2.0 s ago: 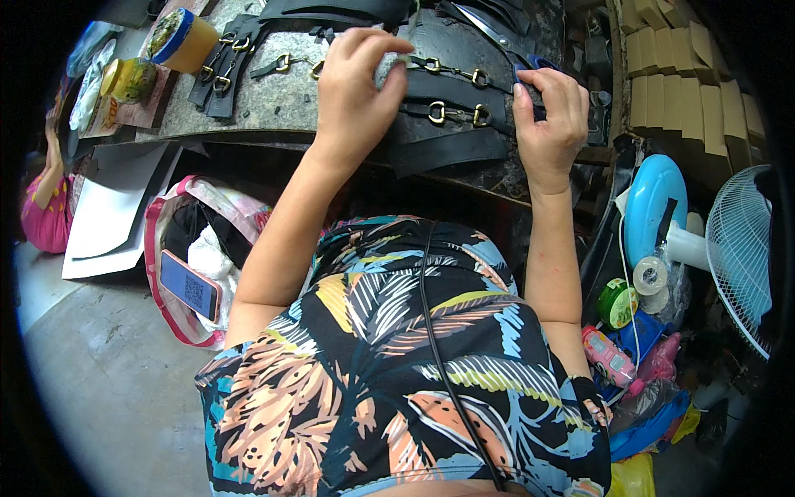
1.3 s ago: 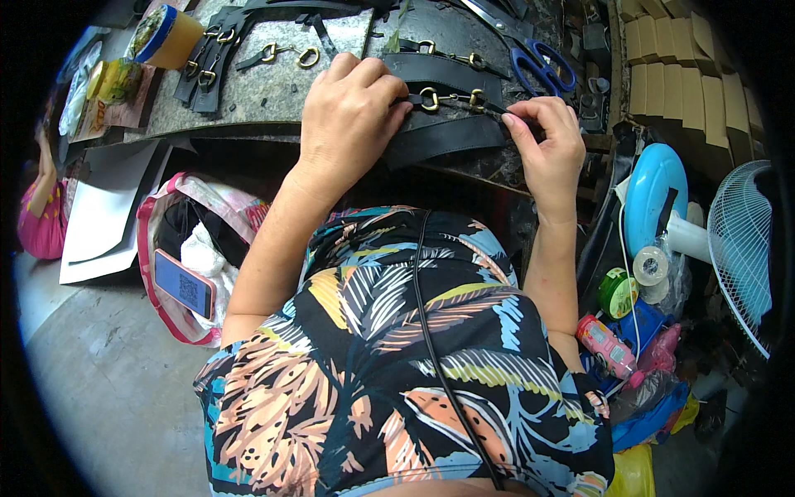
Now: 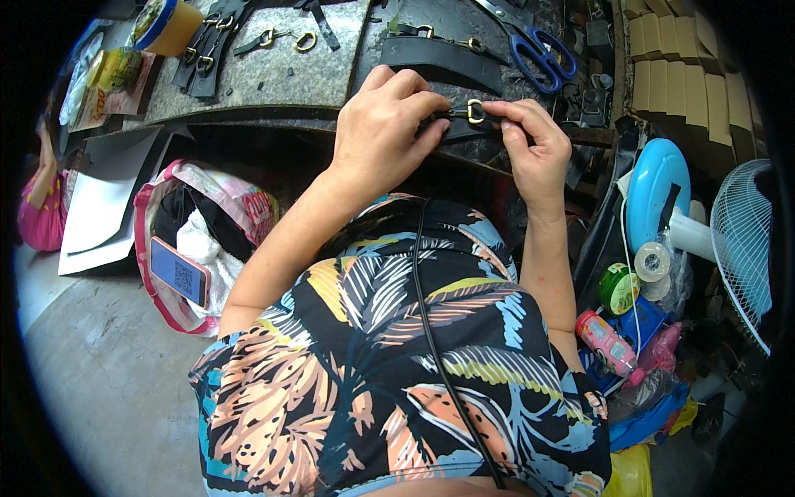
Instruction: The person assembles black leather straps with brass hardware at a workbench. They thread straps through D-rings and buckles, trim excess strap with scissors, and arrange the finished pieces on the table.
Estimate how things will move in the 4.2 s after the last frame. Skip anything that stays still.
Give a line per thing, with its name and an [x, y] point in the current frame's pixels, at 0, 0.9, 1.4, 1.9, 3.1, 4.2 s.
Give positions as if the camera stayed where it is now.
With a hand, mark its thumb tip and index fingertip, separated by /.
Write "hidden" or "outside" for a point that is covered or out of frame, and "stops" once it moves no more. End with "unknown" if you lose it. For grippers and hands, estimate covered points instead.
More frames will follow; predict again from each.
thin black strap with brass horsebit hardware: [457, 112] [476, 111] [470, 110] [472, 107] [515, 103] [463, 106]
wide black leather band: [455, 129] [455, 129] [455, 129] [455, 129] [471, 118] [458, 109]
left hand: [439, 123]/[443, 101] [456, 133]/[458, 105] [445, 115]/[452, 90] [456, 104]/[462, 92] [439, 149]/[467, 121] [428, 103]/[430, 85]
right hand: [506, 121]/[489, 104] [512, 110]/[507, 94] [502, 115]/[495, 103] [500, 119]/[496, 107] [524, 117]/[531, 97] [489, 105]/[485, 91]

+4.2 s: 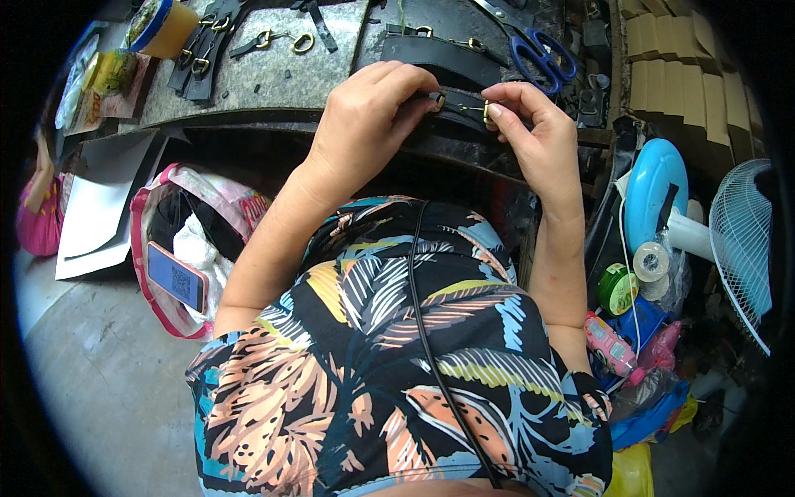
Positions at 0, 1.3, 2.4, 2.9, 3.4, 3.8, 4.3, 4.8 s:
wide black leather band: [457, 111] [437, 112] [441, 112] [443, 113] [433, 111] [443, 110] [443, 103] [448, 106]
left hand: [427, 105]/[430, 86] [378, 111]/[381, 83] [376, 107]/[381, 98] [380, 110]/[384, 99] [386, 110]/[383, 104] [384, 106]/[385, 99] [380, 111]/[396, 94] [405, 116]/[410, 95]
right hand: [489, 107]/[484, 92] [503, 120]/[511, 105] [497, 129]/[502, 115] [503, 132]/[508, 120] [442, 123]/[444, 94] [482, 132]/[492, 118] [495, 130]/[500, 121] [493, 140]/[505, 119]

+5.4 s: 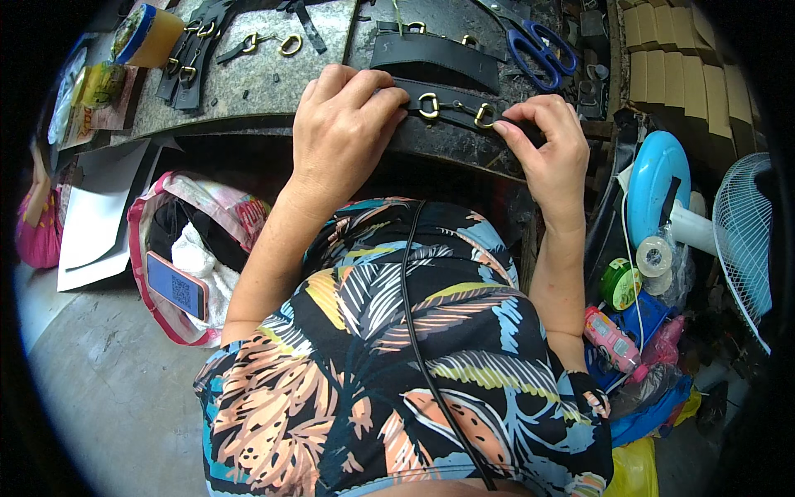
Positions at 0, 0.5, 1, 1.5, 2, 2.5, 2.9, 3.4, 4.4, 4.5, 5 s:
thin black strap with brass horsebit hardware: [457, 108] [465, 109] [463, 110] [463, 109] [435, 110] [437, 104] [445, 102] [442, 102] [443, 126] [443, 127] [438, 116]
wide black leather band: [447, 106] [447, 106] [445, 104] [431, 102] [415, 97] [405, 92] [410, 99] [416, 104] stops
left hand: [394, 113]/[399, 96] [395, 110]/[401, 96] [395, 111]/[398, 100] [353, 104]/[364, 82] [375, 104]/[375, 74] [374, 100]/[368, 81] [393, 90]/[387, 68] [394, 102]/[393, 68] [404, 103]/[400, 70] [403, 101]/[396, 70] [396, 106]/[386, 74]
right hand: [497, 125]/[512, 115] [510, 117]/[523, 118] [492, 124]/[488, 111] [504, 103]/[501, 92] [418, 110]/[418, 99] [408, 102]/[415, 94] [413, 97]/[421, 92] [430, 96]/[437, 99] [412, 108]/[421, 100] [416, 109]/[425, 103] [409, 106]/[421, 89]

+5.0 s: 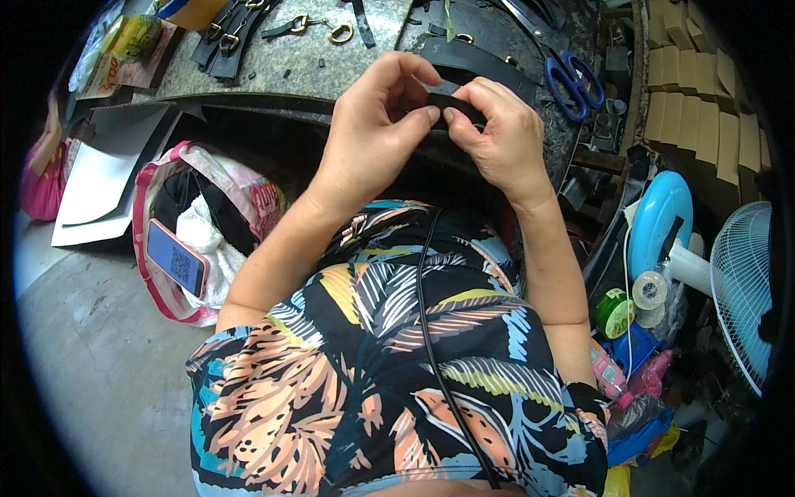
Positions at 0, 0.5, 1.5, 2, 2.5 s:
thin black strap with brass horsebit hardware: [472, 128] [464, 128] [527, 137] stops
wide black leather band: [455, 108] [454, 102] [466, 117] [470, 132] [483, 139]
blue-handled scissors: [553, 56] [553, 56] [553, 58] [580, 130] [516, 250]
left hand: [436, 112]/[432, 80] [441, 113]/[442, 84] [430, 111]/[426, 78] [431, 127]/[435, 106] [449, 139]/[448, 117]
right hand: [445, 114]/[459, 100] [450, 100]/[466, 99] [579, 93]/[591, 76] [573, 191]/[571, 153] [512, 301]/[507, 283]

